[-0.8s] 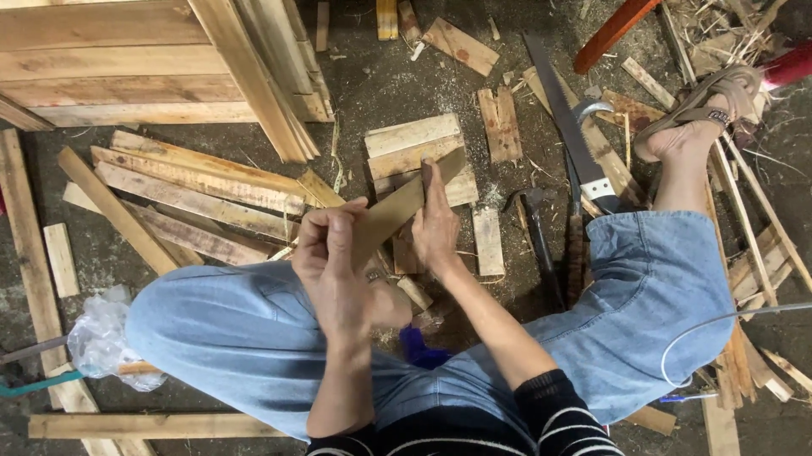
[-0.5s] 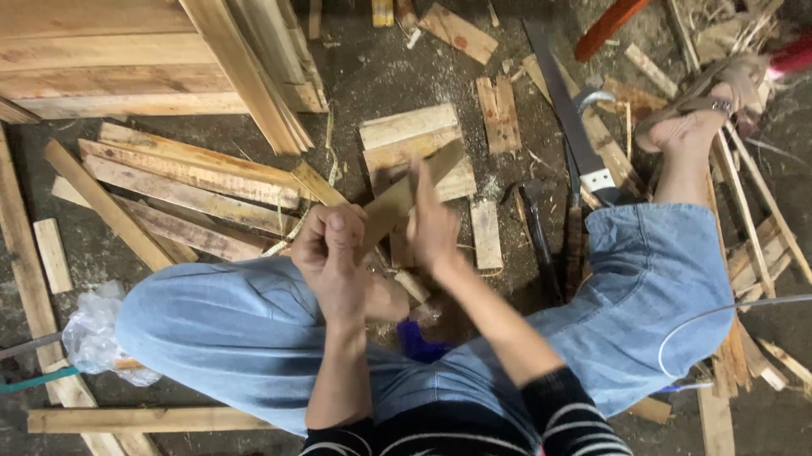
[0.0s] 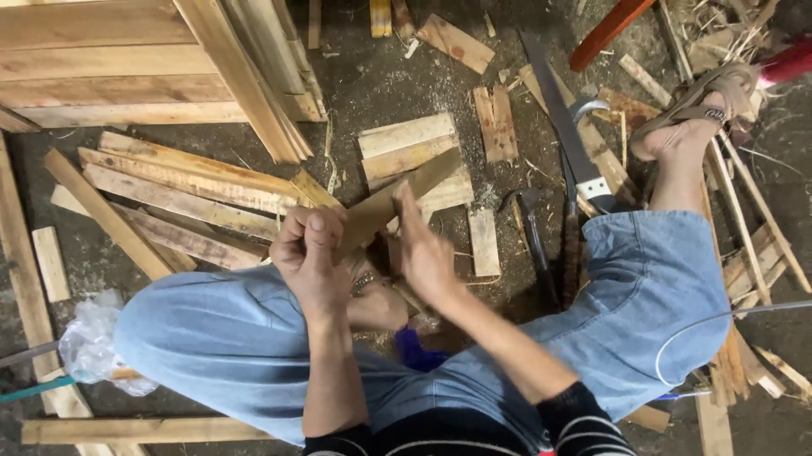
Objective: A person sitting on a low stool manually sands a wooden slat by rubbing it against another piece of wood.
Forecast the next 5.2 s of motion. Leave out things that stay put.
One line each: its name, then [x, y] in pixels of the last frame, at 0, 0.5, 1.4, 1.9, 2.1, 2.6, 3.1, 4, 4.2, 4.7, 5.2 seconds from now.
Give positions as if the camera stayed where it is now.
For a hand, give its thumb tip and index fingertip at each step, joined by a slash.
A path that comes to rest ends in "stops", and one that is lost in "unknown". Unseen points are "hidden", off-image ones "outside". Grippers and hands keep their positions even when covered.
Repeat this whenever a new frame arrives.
short wooden slat: [388, 205] [397, 210] [404, 210] [404, 205] [396, 205] [402, 209] [404, 211] [397, 218] [380, 222] [383, 212] [373, 220]
small piece of sandpaper: [398, 196] hidden hidden hidden [397, 215] hidden hidden [362, 213] [380, 214] [373, 208] [347, 227]
left hand: [315, 215]/[328, 244] [373, 263]/[366, 270] [380, 263]/[371, 273] [364, 242]/[356, 261] [367, 244]/[357, 261] [369, 261]/[357, 272] [371, 273]/[361, 281] [299, 276]/[340, 172] [267, 257]/[297, 164] [252, 242]/[277, 162] [272, 240]/[300, 159]
right hand: [411, 233]/[400, 187] [444, 212]/[431, 166] [430, 217]/[433, 163] [435, 220]/[437, 171] [410, 246]/[403, 195] [438, 210]/[427, 164] [438, 210]/[427, 165] [375, 270]/[363, 216] [377, 257]/[372, 201] [381, 236]/[366, 200] [348, 283]/[326, 249]

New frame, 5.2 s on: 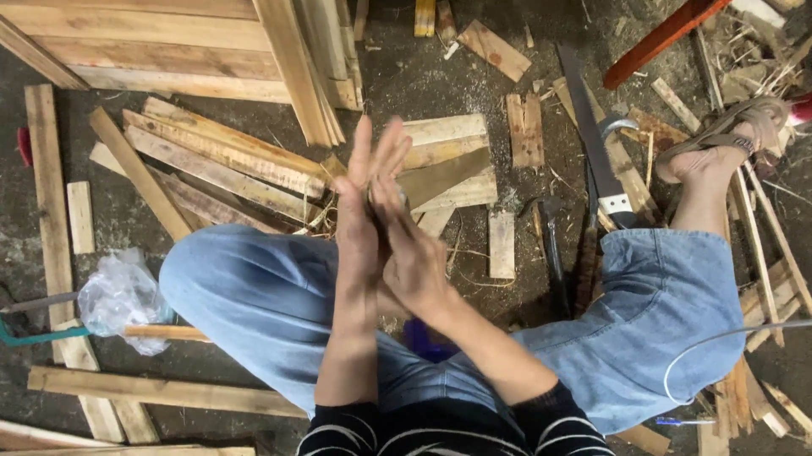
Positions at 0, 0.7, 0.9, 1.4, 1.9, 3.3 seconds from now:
small piece of sandpaper: [391, 195] [387, 186] [386, 195] [382, 219] [387, 193] [435, 172]
left hand: [333, 187]/[362, 120] [320, 170]/[322, 118] [308, 171]/[311, 118] [305, 173]/[311, 120] [310, 177]/[309, 126] [383, 197]/[338, 116]
right hand: [385, 248]/[368, 213] [393, 226]/[364, 187] [389, 225]/[364, 182] [392, 256]/[367, 224] [383, 228]/[355, 193] [433, 205]/[436, 143]

